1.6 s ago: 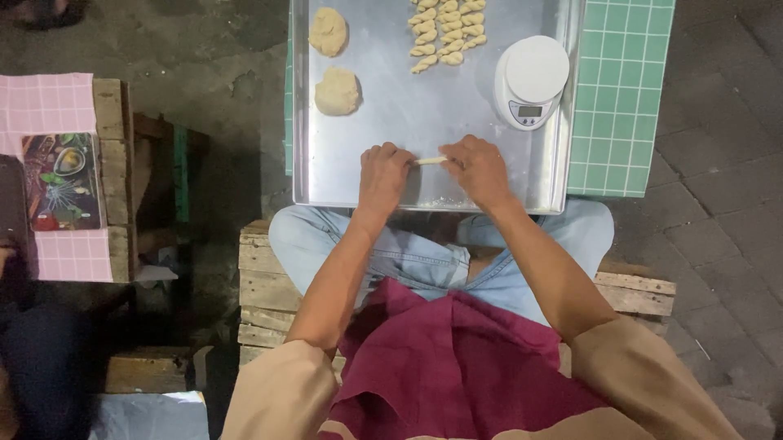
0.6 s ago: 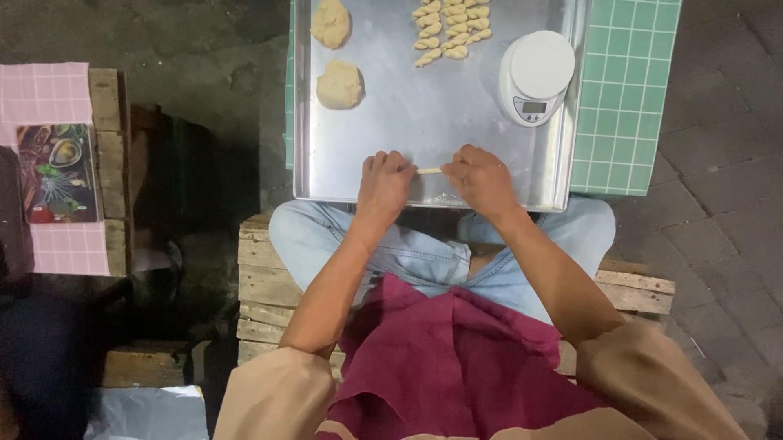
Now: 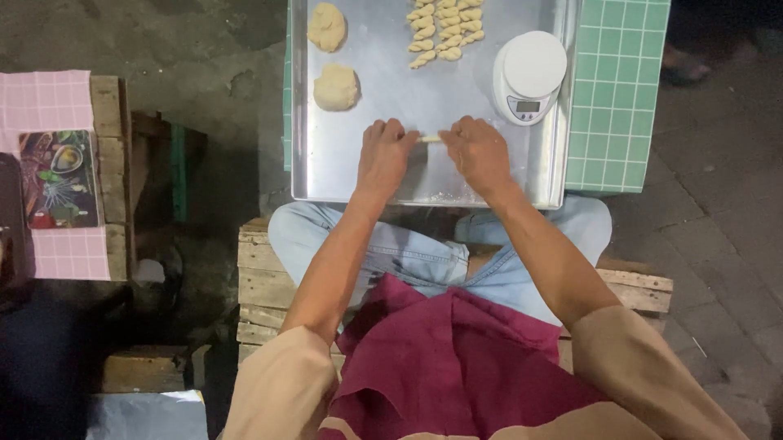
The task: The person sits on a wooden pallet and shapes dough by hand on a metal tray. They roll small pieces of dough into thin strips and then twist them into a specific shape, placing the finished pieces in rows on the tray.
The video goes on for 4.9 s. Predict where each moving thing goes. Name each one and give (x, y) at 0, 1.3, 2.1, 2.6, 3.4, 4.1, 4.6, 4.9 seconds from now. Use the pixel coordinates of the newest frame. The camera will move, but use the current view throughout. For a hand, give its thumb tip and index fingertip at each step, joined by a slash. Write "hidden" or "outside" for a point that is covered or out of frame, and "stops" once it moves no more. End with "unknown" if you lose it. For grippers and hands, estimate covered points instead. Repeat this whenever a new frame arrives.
small dough strip: (429, 139) (443, 167) (445, 168) (441, 181) (444, 185) (444, 196) (443, 189) (444, 187)
left hand: (406, 141)/(413, 138) (438, 174)/(441, 170) (448, 177)/(445, 166) (448, 187)/(438, 172) (440, 197)/(442, 188) (444, 196)/(442, 186) (440, 186)/(437, 179) (433, 200)/(436, 179)
right hand: (448, 141)/(441, 137) (454, 164)/(447, 157) (452, 169)/(455, 163) (456, 185)/(447, 181) (450, 189)/(446, 187) (453, 196)/(445, 198) (444, 193)/(446, 186) (445, 187)/(450, 187)

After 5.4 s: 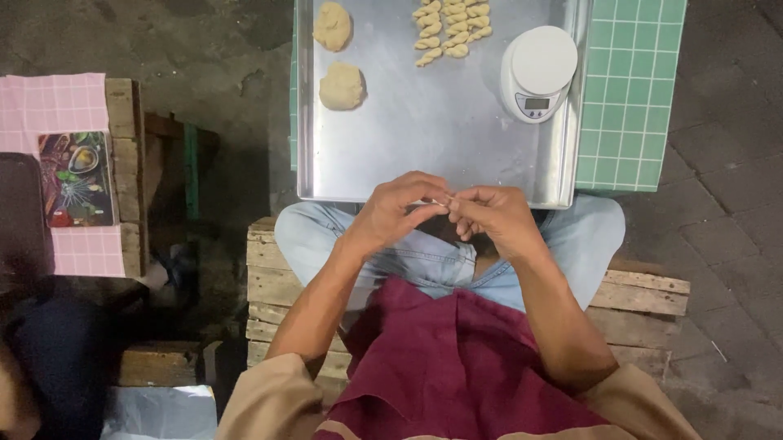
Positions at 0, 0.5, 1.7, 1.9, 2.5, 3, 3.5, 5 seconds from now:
small dough strip: (445, 202) (448, 202) (447, 209) (443, 210) (448, 210) (449, 203) (489, 50) (478, 48)
left hand: (448, 208)/(451, 199) (439, 199)/(440, 191) (435, 201)/(434, 199) (434, 199)/(436, 202) (440, 216)/(442, 207) (447, 211)/(448, 198) (481, 59)/(481, 45) (357, 80)/(338, 75)
right hand: (454, 207)/(450, 202) (453, 211)/(454, 193) (444, 219)/(448, 201) (444, 218)/(448, 204) (452, 217)/(454, 201) (454, 209)/(458, 194) (490, 184)/(494, 176) (485, 189)/(488, 183)

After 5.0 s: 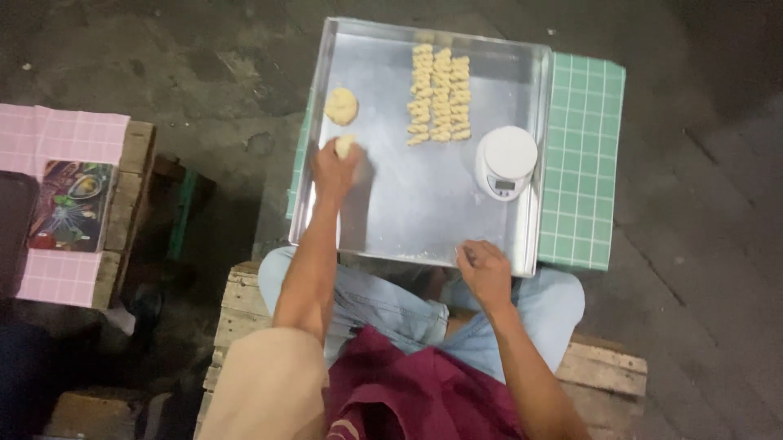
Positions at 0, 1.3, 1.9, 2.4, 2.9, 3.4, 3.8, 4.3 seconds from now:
large dough lump: (341, 148) (409, 251) (388, 191) (415, 239) (409, 243) (372, 160) (351, 155) (351, 155)
small dough piece: hidden (432, 255) (476, 250) (433, 234) (433, 241) (463, 243) (458, 242) (433, 234)
left hand: (358, 147)/(343, 141) (426, 257)/(430, 243) (396, 196)/(395, 178) (424, 245)/(430, 231) (423, 234)/(428, 238) (371, 163)/(379, 154) (423, 223)/(417, 189) (435, 243)/(442, 231)
right hand: (460, 250)/(464, 245) (430, 254)/(432, 245) (479, 256)/(481, 243) (422, 235)/(430, 224) (426, 241)/(432, 233) (462, 242)/(463, 231) (459, 244)/(458, 227) (440, 238)/(443, 220)

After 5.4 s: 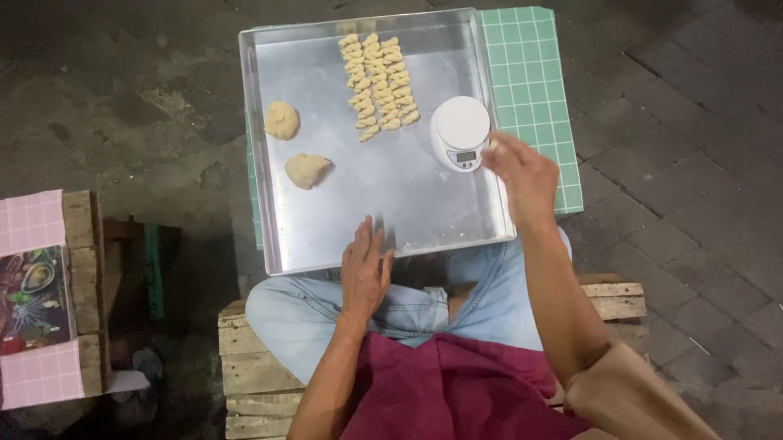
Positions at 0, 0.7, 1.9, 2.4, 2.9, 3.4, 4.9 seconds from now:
small dough piece: (492, 145) (457, 111) (404, 262) (407, 267) (402, 266) hidden hidden
left hand: (390, 252)/(382, 232) (394, 252)/(388, 239) (401, 254)/(405, 257) (401, 261)/(404, 264) (402, 259)/(410, 256) (407, 251)/(408, 223) (279, 166)/(243, 157)
right hand: (498, 149)/(499, 135) (474, 147)/(478, 134) (404, 267)/(404, 251) (411, 267)/(411, 261) (403, 276)/(400, 241) (420, 250)/(406, 229) (362, 206)/(353, 169)

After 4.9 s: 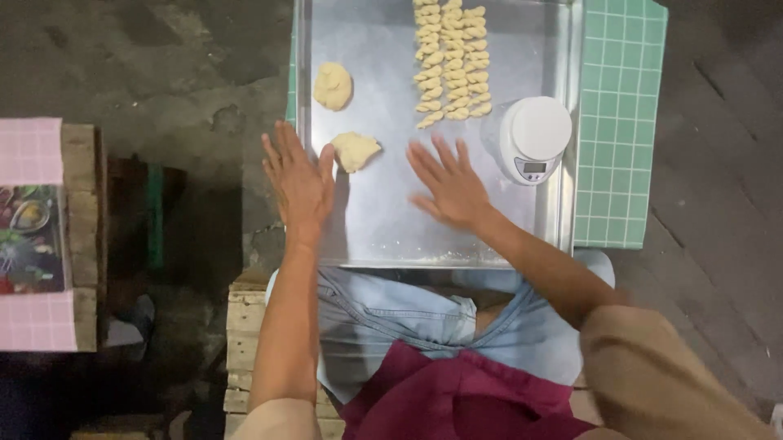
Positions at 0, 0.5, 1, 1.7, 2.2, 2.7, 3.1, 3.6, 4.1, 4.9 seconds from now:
right hand: (412, 203)/(408, 158) (448, 237)/(438, 196) (449, 244)/(430, 210) (398, 177)/(390, 136) (451, 223)/(442, 190) (449, 209)/(453, 165) (412, 176)/(408, 132) (422, 215)/(414, 169) (374, 158)/(367, 109) (394, 193)/(391, 146)

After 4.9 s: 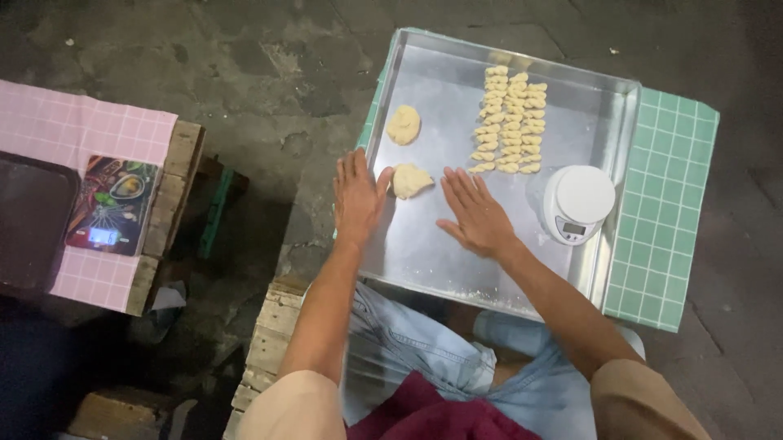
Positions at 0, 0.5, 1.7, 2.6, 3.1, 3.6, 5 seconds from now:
left hand: (390, 169)/(360, 153) (390, 169)/(359, 152) (474, 240)/(474, 234) (473, 252)/(472, 252) (468, 230)/(474, 210) (481, 264)/(477, 230) (489, 259)/(488, 228)
right hand: (437, 227)/(442, 185) (453, 251)/(453, 210) (494, 270)/(489, 236) (494, 257)/(491, 240) (493, 232)/(495, 211) (494, 269)/(503, 237) (494, 259)/(497, 230)

